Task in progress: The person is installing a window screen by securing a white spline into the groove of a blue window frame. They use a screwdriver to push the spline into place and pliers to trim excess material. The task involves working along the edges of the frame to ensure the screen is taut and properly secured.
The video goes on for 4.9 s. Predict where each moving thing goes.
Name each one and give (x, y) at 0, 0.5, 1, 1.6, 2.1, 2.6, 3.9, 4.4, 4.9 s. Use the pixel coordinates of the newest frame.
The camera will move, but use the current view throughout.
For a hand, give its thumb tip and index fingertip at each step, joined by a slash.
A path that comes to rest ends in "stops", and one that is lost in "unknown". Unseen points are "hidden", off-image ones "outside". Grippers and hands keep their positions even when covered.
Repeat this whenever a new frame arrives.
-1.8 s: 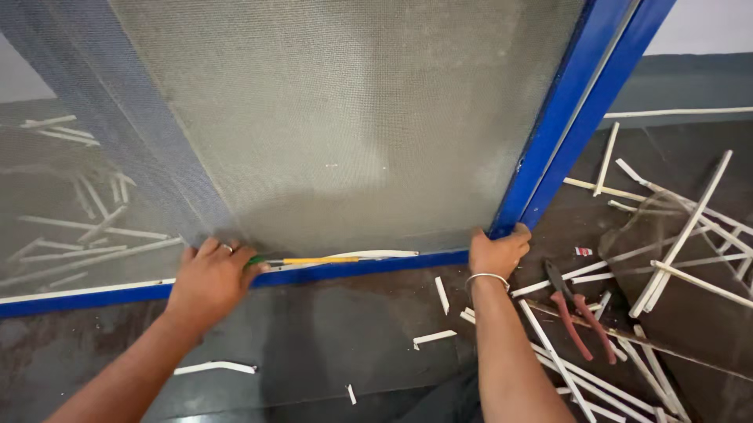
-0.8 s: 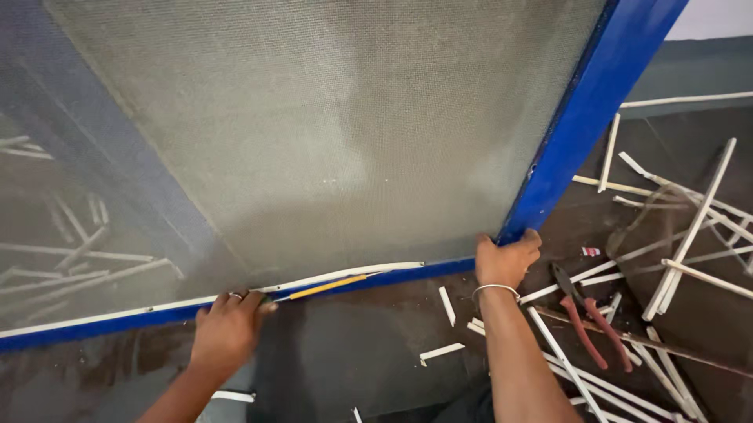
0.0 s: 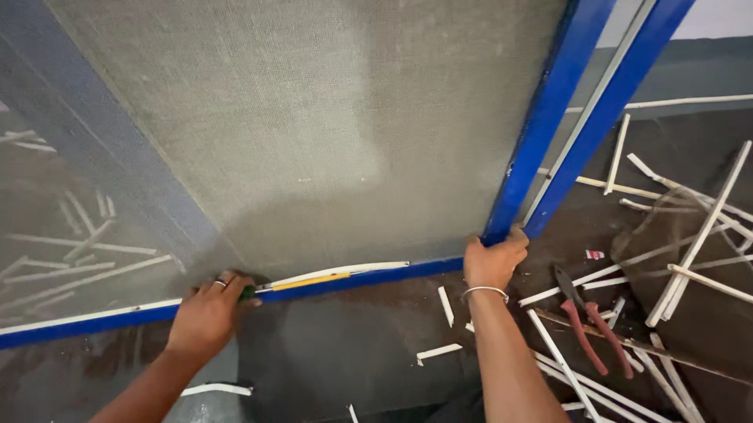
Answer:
green-handled yellow screwdriver: (282, 286) (282, 283) (302, 254) (294, 284) (304, 289) (299, 286) (295, 321) (385, 283) (377, 255)
blue-framed mesh window screen: (235, 127) (230, 130) (218, 124) (233, 124) (242, 129) (236, 132) (103, 119) (124, 122) (118, 132)
short white spline piece: (338, 270) (334, 268) (331, 269) (336, 271) (343, 275) (340, 275) (305, 264) stops
left hand: (257, 303)/(246, 285) (255, 295)/(243, 276) (276, 267)/(253, 258) (271, 295)/(272, 288) (281, 303)/(280, 296) (278, 294)/(278, 290) outside/(265, 389) (161, 313)/(90, 310) (166, 335)/(79, 308)
right hand: (475, 237)/(516, 231) (473, 238)/(514, 229) (473, 238)/(513, 227) (469, 241)/(511, 229) (473, 243)/(518, 232) (474, 243)/(516, 231) (279, 369)/(275, 360) (391, 296)/(398, 282) (384, 264)/(388, 258)

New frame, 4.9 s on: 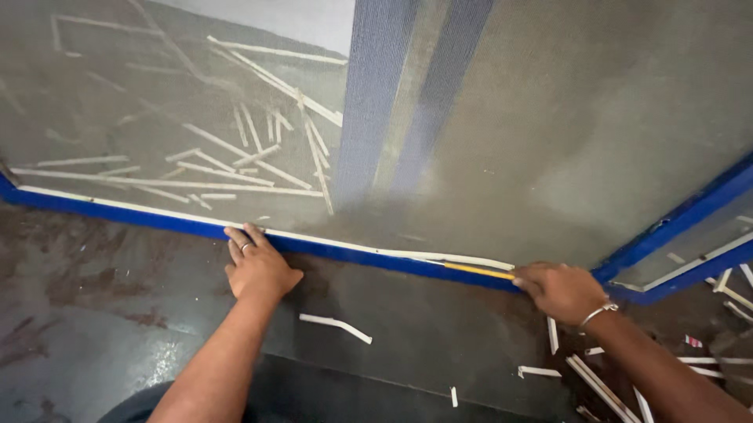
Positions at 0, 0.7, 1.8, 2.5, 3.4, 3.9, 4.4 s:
green-handled yellow screwdriver: (504, 275) (570, 294) (576, 292) (576, 314) (576, 314) (576, 314) (546, 305)
red-handled pliers: (689, 401) (689, 401) (689, 401) (689, 401) (692, 395) (696, 385) (688, 394)
blue-framed mesh window screen: (359, 88) (407, 98) (412, 106) (418, 78) (409, 93) (418, 89) (418, 89)
short white spline piece: (447, 257) (515, 273) (523, 271) (537, 235) outside stops
left hand: (301, 274)/(242, 221) (352, 270)/(332, 230) (342, 246)/(337, 229) (348, 280)/(343, 225) (352, 271)/(347, 227) (512, 333)/(516, 303) (565, 319)/(562, 310)
right hand: (518, 286)/(515, 282) (581, 303)/(579, 290) (603, 305)/(595, 289) (539, 220)/(546, 210) (681, 364)/(677, 366) (676, 386)/(711, 389) (647, 399)/(668, 381)

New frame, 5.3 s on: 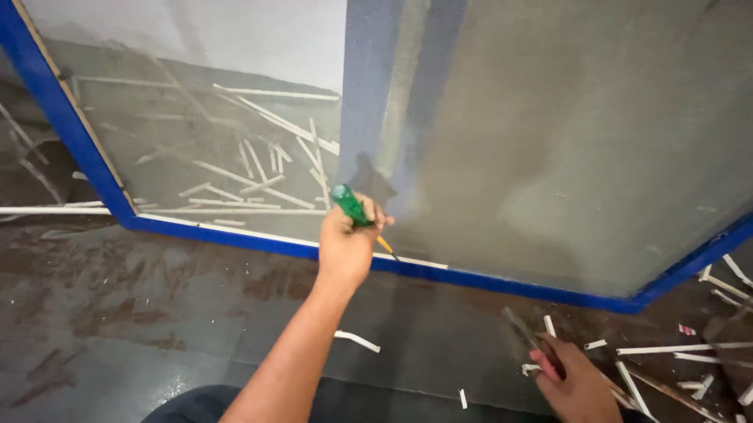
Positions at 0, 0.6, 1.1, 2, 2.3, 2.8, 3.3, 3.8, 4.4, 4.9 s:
green-handled yellow screwdriver: (372, 230) (378, 229) (444, 209) (445, 216) (437, 210) (410, 208) (391, 204) (435, 315) (492, 309) (446, 267)
red-handled pliers: (539, 352) (540, 356) (628, 228) (500, 179) (495, 330) (475, 365) stops
blue-framed mesh window screen: (406, 112) (406, 112) (406, 112) (406, 112) (406, 112) (392, 123) (390, 129) (390, 133) (396, 133) (390, 126)
left hand: (380, 227)/(370, 218) (387, 227)/(379, 217) (450, 206)/(457, 200) (453, 207)/(460, 202) (413, 243)/(412, 227) (382, 262)/(375, 246) (382, 266)/(374, 247) (380, 269)/(375, 250) stops
right hand: (536, 369)/(545, 336) (538, 371)/(545, 338) (618, 227)/(630, 203) (503, 192)/(513, 173) (484, 321)/(491, 312) (435, 175)/(437, 154) (374, 164)/(372, 154) (449, 365)/(444, 342) (514, 338)/(515, 305) (473, 281)/(462, 269)

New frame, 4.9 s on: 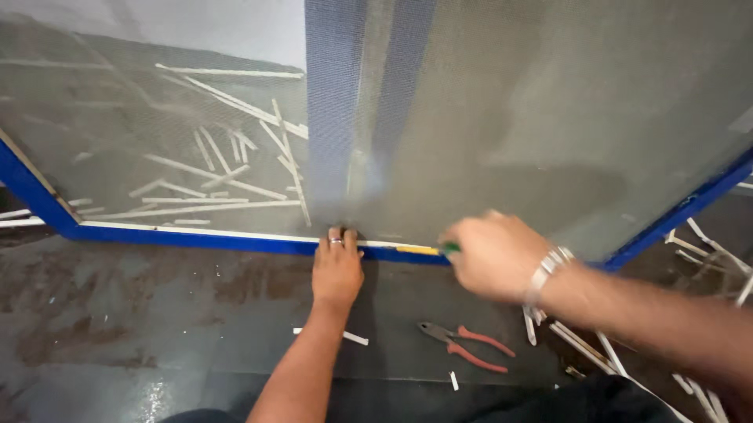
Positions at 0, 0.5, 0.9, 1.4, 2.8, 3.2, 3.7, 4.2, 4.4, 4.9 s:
green-handled yellow screwdriver: (431, 250) (435, 323) (469, 265) (458, 307) (453, 284) (495, 284) (555, 276) (540, 290) (545, 288) (557, 257)
blue-framed mesh window screen: (359, 100) (365, 95) (365, 98) (373, 109) (376, 110) (414, 119) (470, 121) (476, 125) (477, 124) (472, 121)
long white spline strip: (253, 235) (255, 234) (256, 235) (253, 240) (247, 242) (285, 248) (341, 254) (338, 256) (340, 254) (343, 248)
left hand: (360, 256)/(352, 233) (361, 258)/(350, 231) (316, 252)/(289, 236) (315, 253)/(291, 240) (311, 255)/(290, 241) (341, 268)/(334, 249) (387, 261)/(396, 252) (391, 260)/(396, 255) stops
right hand: (459, 262)/(446, 250) (453, 356)/(454, 333) (482, 270)/(481, 267) (479, 314)/(468, 324) (464, 291)/(465, 291) (512, 290)/(516, 296) (565, 286)/(570, 291) (547, 294)/(554, 291) (553, 292)/(560, 289) (583, 262)/(591, 262)

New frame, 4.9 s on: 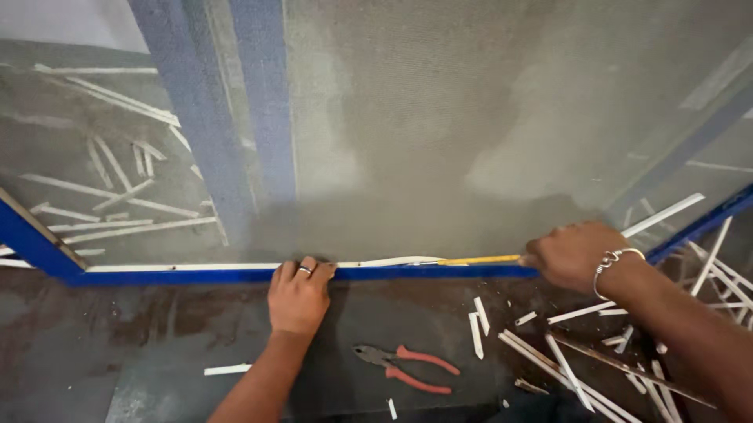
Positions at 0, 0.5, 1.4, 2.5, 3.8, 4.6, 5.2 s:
green-handled yellow screwdriver: (506, 258) (496, 281) (493, 268) (513, 292) (472, 270) (471, 266) (465, 270)
blue-framed mesh window screen: (382, 118) (379, 121) (369, 108) (376, 112) (368, 131) (376, 126) (374, 127)
long white spline strip: (271, 266) (275, 268) (275, 265) (279, 264) (285, 272) stops
right hand: (532, 264)/(541, 261) (498, 282)/(506, 281) (515, 280)/(530, 287) (533, 306)/(528, 286) (486, 276)/(484, 264) (486, 272)/(488, 266) (480, 276)/(476, 263)

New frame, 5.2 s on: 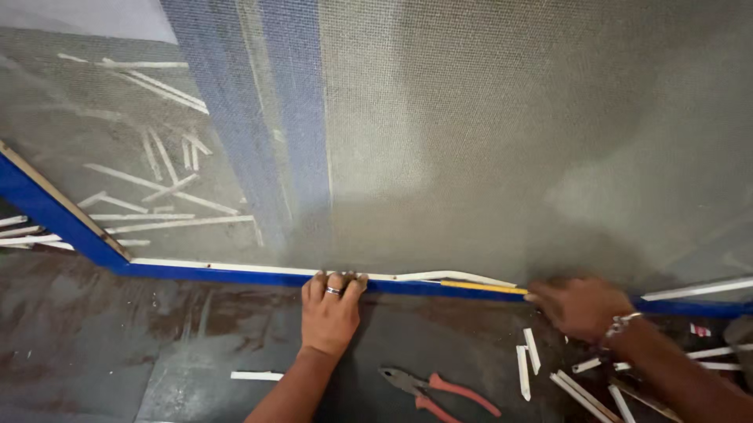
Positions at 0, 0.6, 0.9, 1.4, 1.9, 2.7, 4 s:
green-handled yellow screwdriver: (518, 291) (512, 292) (515, 283) (492, 268) (520, 286) (520, 252) (521, 280)
blue-framed mesh window screen: (424, 127) (422, 118) (423, 123) (425, 115) (430, 110) stops
long white spline strip: (320, 273) (318, 272) (318, 269) (315, 272) (323, 268) (302, 268) (323, 263)
left hand: (357, 289)/(363, 276) (352, 286)/(359, 272) (355, 287)/(361, 272) (355, 289)/(365, 270) (360, 287)/(367, 270) (366, 282)/(367, 268) (132, 243)/(64, 230)
right hand: (535, 301)/(531, 284) (531, 299)/(546, 307) (535, 293)/(530, 281) (520, 272)/(532, 272) (532, 290)/(531, 282) (543, 262)/(544, 249) (542, 294)/(532, 277)

